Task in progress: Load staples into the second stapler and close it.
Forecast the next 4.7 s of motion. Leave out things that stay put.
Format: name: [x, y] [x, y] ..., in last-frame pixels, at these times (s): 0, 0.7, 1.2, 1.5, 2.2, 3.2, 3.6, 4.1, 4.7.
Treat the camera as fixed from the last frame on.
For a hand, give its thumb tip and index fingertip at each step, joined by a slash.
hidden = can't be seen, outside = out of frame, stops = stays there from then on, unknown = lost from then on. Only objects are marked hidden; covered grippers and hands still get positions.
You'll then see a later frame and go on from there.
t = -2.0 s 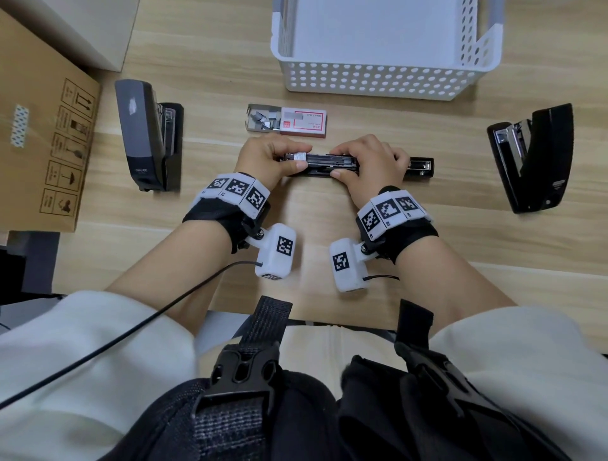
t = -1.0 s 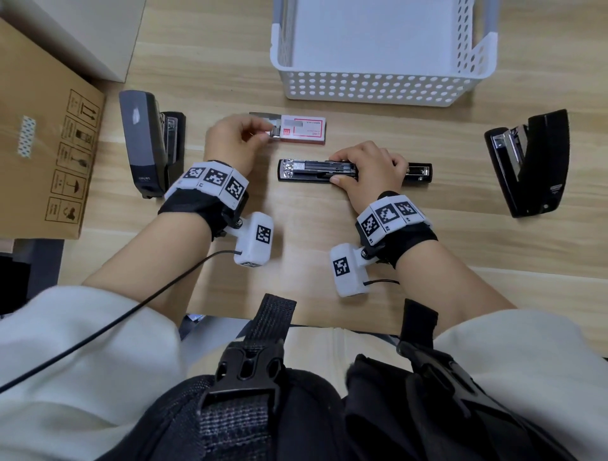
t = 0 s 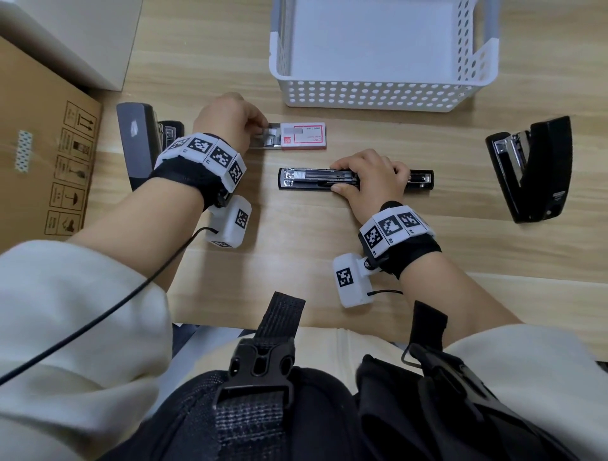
short silver staple strip: hidden [263, 127] [312, 161] [312, 172] [312, 173] hidden hidden hidden hidden
left hand: [249, 125]/[264, 121] [266, 138]/[271, 115] [317, 169]/[318, 148] [316, 178]/[317, 159] [316, 179]/[316, 158] [298, 161]/[296, 148] [263, 138]/[270, 133] [271, 149]/[280, 143] [268, 134]/[268, 139]

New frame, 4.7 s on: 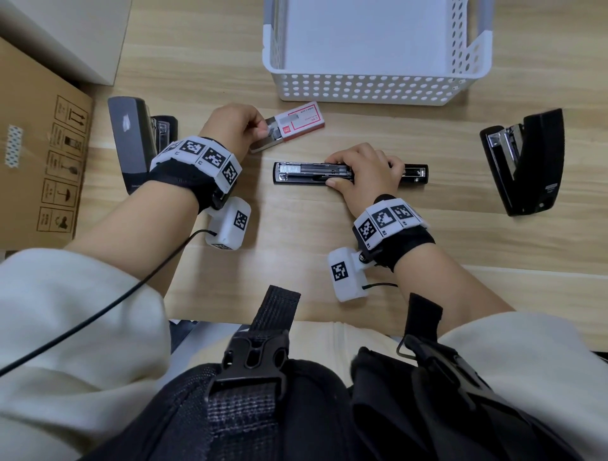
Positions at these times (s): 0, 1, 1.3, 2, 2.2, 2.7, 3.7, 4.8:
short silver staple strip: hidden [269, 131] [283, 136] [310, 169] [310, 168] [309, 169] hidden hidden
left hand: [262, 129]/[263, 134] [263, 123]/[273, 125] [286, 147]/[292, 132] [315, 172]/[314, 160] [315, 171]/[314, 158] [313, 181]/[316, 156] [257, 137]/[258, 125] [298, 139]/[299, 133]

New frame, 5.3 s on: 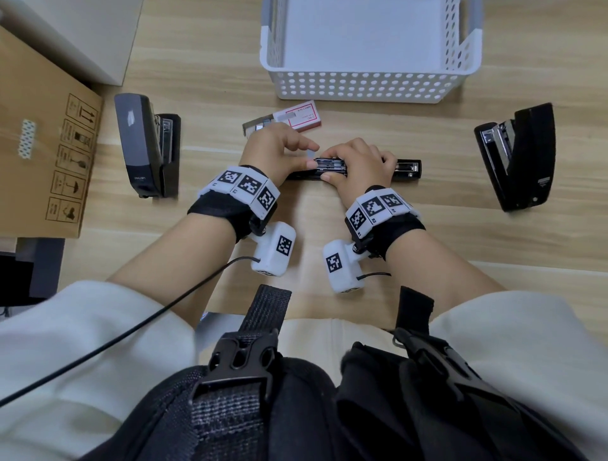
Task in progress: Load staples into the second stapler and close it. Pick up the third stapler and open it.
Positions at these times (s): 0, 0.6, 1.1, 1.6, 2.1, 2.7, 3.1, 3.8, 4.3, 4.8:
slim black stapler: [334, 167] [337, 166] [335, 166] [340, 168] [345, 163] [303, 153] [280, 158] [206, 150] [201, 146] [197, 143]
left hand: [315, 160]/[314, 142] [320, 170]/[315, 150] [312, 177]/[318, 157] [295, 175]/[296, 149] [294, 172]/[296, 147] [290, 172]/[286, 139] [288, 175]/[280, 138] [158, 156]/[108, 83] [210, 125]/[177, 53] [363, 206]/[364, 151]
right hand: [323, 171]/[323, 153] [320, 170]/[321, 152] [321, 171]/[321, 154] [371, 178]/[389, 150] [369, 168]/[387, 133] [305, 160]/[290, 133] [280, 172]/[264, 144] [192, 174]/[213, 149] [279, 128]/[281, 108] [506, 166]/[556, 134]

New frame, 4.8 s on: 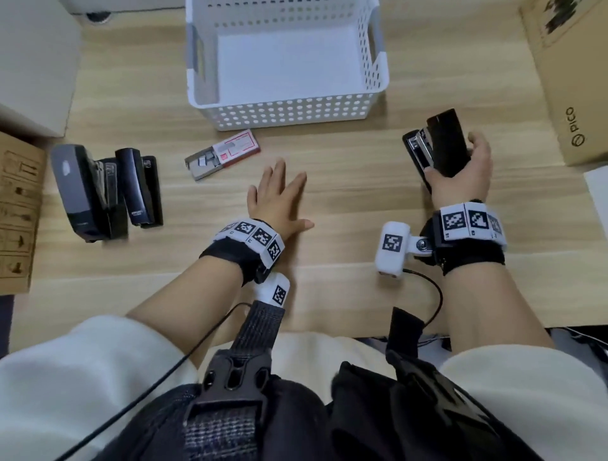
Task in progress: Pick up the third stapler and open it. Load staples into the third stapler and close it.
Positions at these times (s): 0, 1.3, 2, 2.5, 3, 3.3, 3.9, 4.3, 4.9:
large black stapler: [440, 150] [300, 195] [301, 195] [289, 193] [298, 191] stops
left hand: [310, 223]/[302, 171] [268, 216]/[262, 181] [267, 211]/[259, 186] [255, 211]/[254, 197] [212, 203]/[222, 179] [192, 161]/[195, 149] [207, 167]/[199, 162] [192, 149]/[194, 158] [235, 179]/[236, 183]
right hand: [430, 168]/[468, 135] [339, 200]/[321, 178] [340, 200]/[313, 179] [285, 211]/[275, 191] [303, 206]/[287, 189] [302, 206]/[287, 188] [304, 209]/[291, 193] stops

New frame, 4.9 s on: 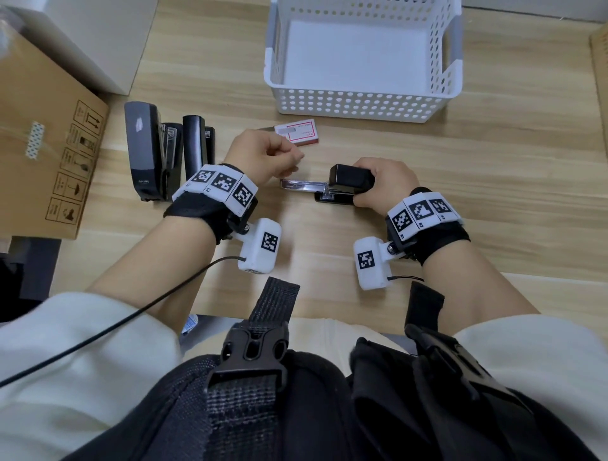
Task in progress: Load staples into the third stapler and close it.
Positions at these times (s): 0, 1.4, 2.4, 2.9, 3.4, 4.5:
left hand: [299, 156]/[300, 159] [284, 194]/[301, 177] [276, 138]/[278, 130] [276, 140]/[271, 141] [270, 141]/[271, 134] [307, 188]/[304, 173]

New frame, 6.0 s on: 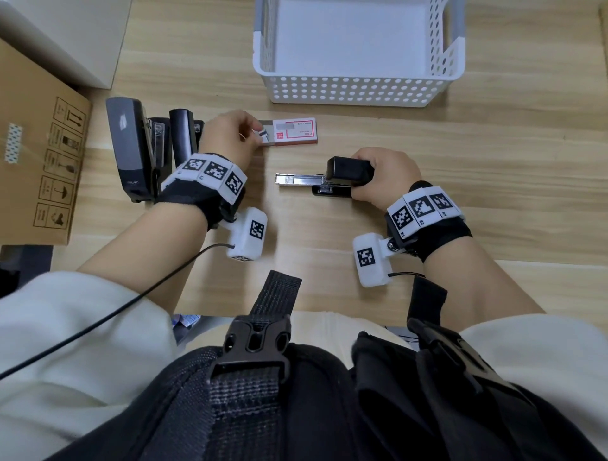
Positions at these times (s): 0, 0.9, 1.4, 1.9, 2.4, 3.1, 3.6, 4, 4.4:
left hand: [260, 133]/[261, 127] [261, 141]/[264, 136] [273, 123]/[265, 121] [296, 164]/[293, 154] [306, 178]/[309, 157] [303, 183]/[303, 171] [289, 186]/[292, 170] [279, 185]/[275, 168] [284, 185]/[283, 168]

